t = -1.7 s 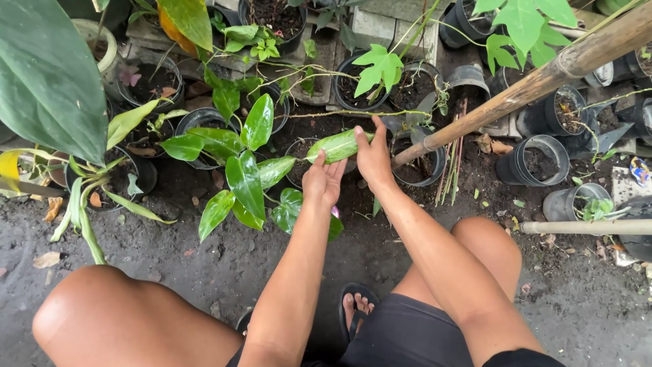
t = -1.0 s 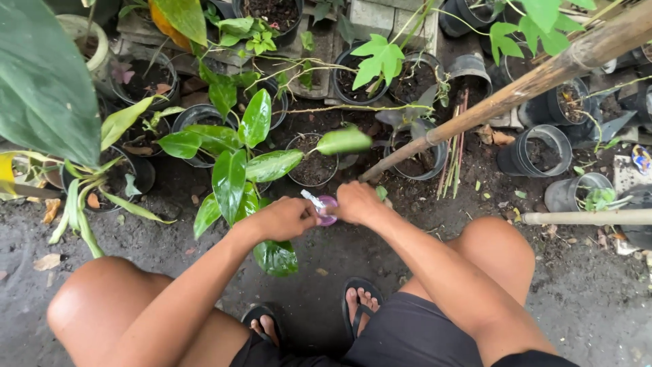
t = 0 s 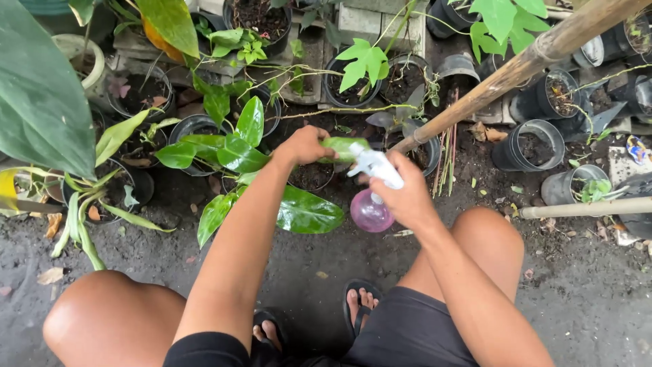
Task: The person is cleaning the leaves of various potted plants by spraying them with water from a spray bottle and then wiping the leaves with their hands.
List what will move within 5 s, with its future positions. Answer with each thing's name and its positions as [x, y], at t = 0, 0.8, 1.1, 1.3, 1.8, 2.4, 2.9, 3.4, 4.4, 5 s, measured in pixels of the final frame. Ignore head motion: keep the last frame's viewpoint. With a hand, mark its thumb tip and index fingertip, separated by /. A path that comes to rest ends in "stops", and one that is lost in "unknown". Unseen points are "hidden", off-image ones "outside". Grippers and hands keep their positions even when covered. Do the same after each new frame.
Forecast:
pink spray bottle with white nozzle: [373, 199] [374, 219] [375, 219] [373, 219] [350, 214] [344, 214] stops
left hand: [337, 155]/[333, 149] [347, 129]/[328, 143] [364, 113]/[349, 129] [375, 105]/[365, 130] [353, 149]/[342, 140] [324, 142]/[323, 142] [335, 143]/[336, 139] [340, 135]/[339, 135] [329, 134]/[329, 128] [321, 127]/[318, 128]
right hand: [360, 184]/[374, 181] [361, 198]/[371, 153] [369, 193]/[380, 153] [369, 194]/[382, 152] [352, 218]/[348, 201] [339, 174]/[333, 153] [344, 165]/[351, 119] [355, 139]/[353, 128] [362, 135]/[362, 123] [322, 153]/[327, 151]

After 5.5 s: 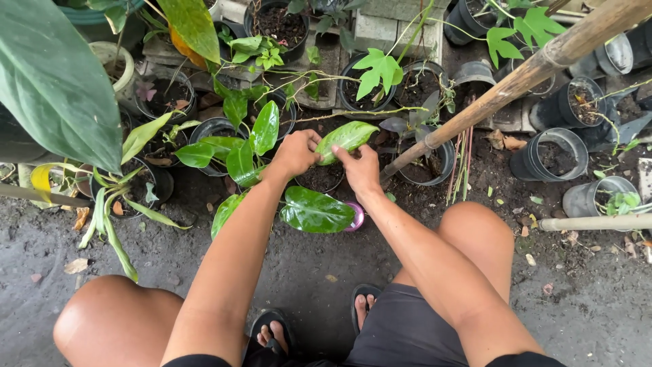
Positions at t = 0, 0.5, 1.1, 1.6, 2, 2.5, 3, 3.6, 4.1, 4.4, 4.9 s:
pink spray bottle with white nozzle: [356, 216] [356, 216] [356, 216] [345, 209] [306, 234] [287, 238] [306, 254] [234, 266] [250, 248] [249, 247] [258, 253]
left hand: [320, 159]/[321, 147] [324, 157]/[324, 146] [327, 167]/[318, 136] [138, 163]/[148, 161] [200, 169]/[186, 176] [187, 155]/[171, 155] [208, 164]/[187, 148] [170, 144]/[183, 130] [183, 147]/[179, 134] [195, 153]/[191, 148] [190, 149]/[197, 143]
right hand: [335, 150]/[344, 151] [329, 139]/[342, 135] [367, 114]/[366, 103] [348, 206]/[349, 201] [325, 237]/[325, 217] [316, 246]/[292, 241] [326, 247]/[296, 244] [235, 250]/[217, 217] [251, 231]/[238, 217] [247, 231]/[233, 206] [253, 246]/[240, 224]

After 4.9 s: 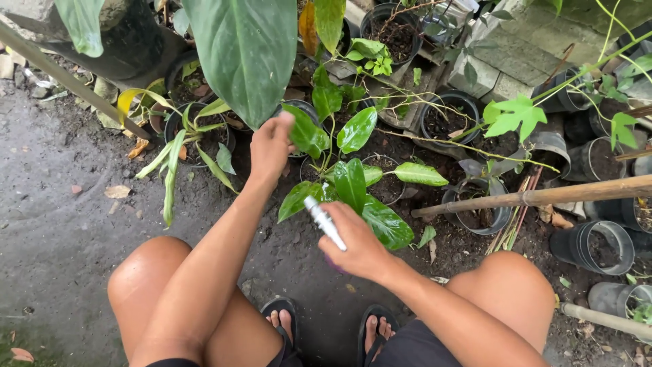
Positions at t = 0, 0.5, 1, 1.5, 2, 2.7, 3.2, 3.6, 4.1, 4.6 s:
left hand: [288, 126]/[292, 122] [313, 144]/[294, 117] [305, 127]/[300, 127] [279, 112]/[289, 131] [310, 150]/[289, 128] [312, 151]/[297, 135] [302, 135]/[293, 138] [301, 132]/[295, 131] [298, 97]/[300, 101] [301, 79]/[305, 90]
right hand: [325, 238]/[316, 213] [331, 255]/[333, 237] [348, 259]/[342, 250] [352, 258]/[347, 251] [348, 262]/[344, 249] [357, 220]/[348, 223] [315, 150]/[319, 140] [311, 137]/[317, 141] [306, 126]/[317, 135] [358, 84]/[353, 86]

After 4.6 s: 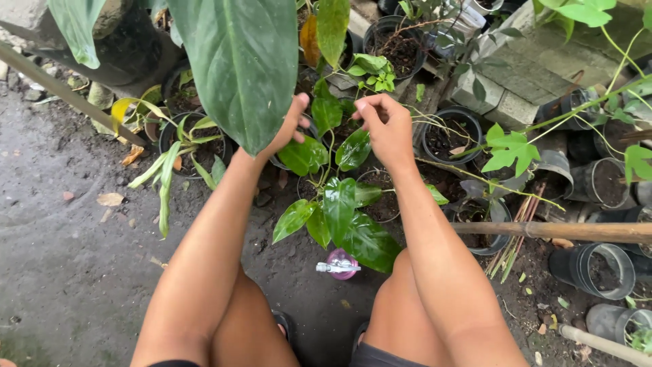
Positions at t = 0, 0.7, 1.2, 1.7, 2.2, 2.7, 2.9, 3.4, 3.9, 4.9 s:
left hand: [303, 97]/[307, 107] [336, 119]/[319, 126] [343, 111]/[341, 107] [336, 130]/[332, 113] [346, 146]/[346, 135] [350, 144]/[342, 131] [346, 135]/[341, 144] [344, 125]/[336, 139] [342, 122]/[334, 131] [334, 146]/[335, 146]
right hand: [361, 105]/[356, 107] [350, 140]/[349, 133] [340, 132]/[350, 112] [353, 105]/[354, 121] [357, 93]/[352, 107] [355, 114]/[359, 127] [344, 132]/[352, 115] [363, 117]/[367, 135] [360, 127]/[360, 135] [338, 141]/[346, 140]

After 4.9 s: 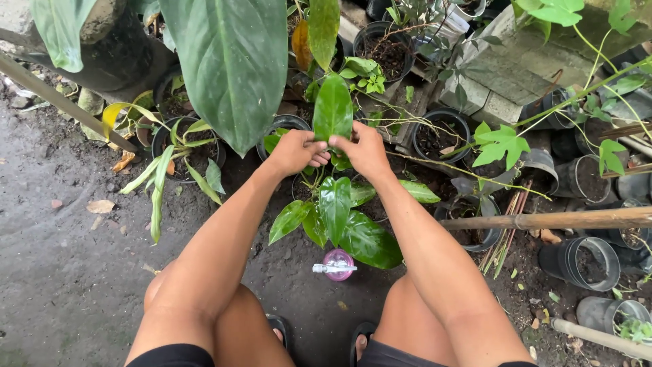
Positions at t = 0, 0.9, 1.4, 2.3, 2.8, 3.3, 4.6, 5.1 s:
left hand: [326, 146]/[328, 145] [329, 156]/[329, 147] [331, 131]/[329, 136] [321, 129]/[319, 132] [328, 152]/[327, 151] [335, 119]/[332, 113] [326, 112]/[326, 105] [280, 84]/[298, 100]
right hand: [330, 140]/[338, 139] [332, 129]/[338, 131] [353, 113]/[354, 136] [354, 127]/[350, 144] [335, 150]/[343, 147] [339, 129]/[342, 125] [339, 149]/[336, 148] [354, 157]/[360, 164]

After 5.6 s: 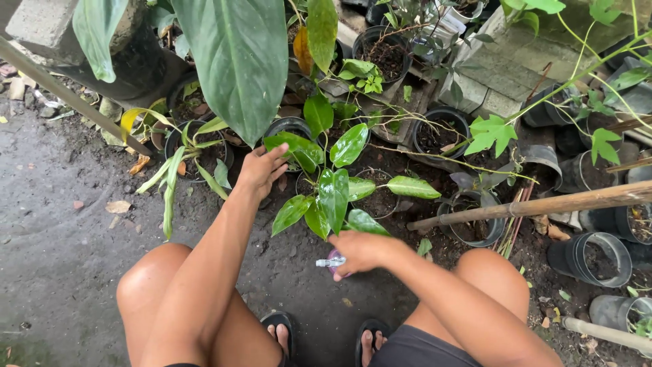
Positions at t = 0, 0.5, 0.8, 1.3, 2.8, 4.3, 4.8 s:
pink spray bottle with white nozzle: [336, 263] [332, 266] [335, 269] [326, 271] [390, 205] [245, 262] [266, 262]
left hand: [287, 144]/[264, 149] [311, 164]/[294, 157] [319, 148]/[301, 139] [269, 100]/[284, 92] [274, 145]/[263, 123] [228, 155]/[244, 137] [221, 158]/[234, 148]
right hand: [337, 283]/[334, 247] [340, 275]/[335, 258] [344, 280]/[338, 263] [330, 279]/[328, 264] [373, 194]/[340, 153] [209, 231]/[239, 196] [259, 262]/[274, 263]

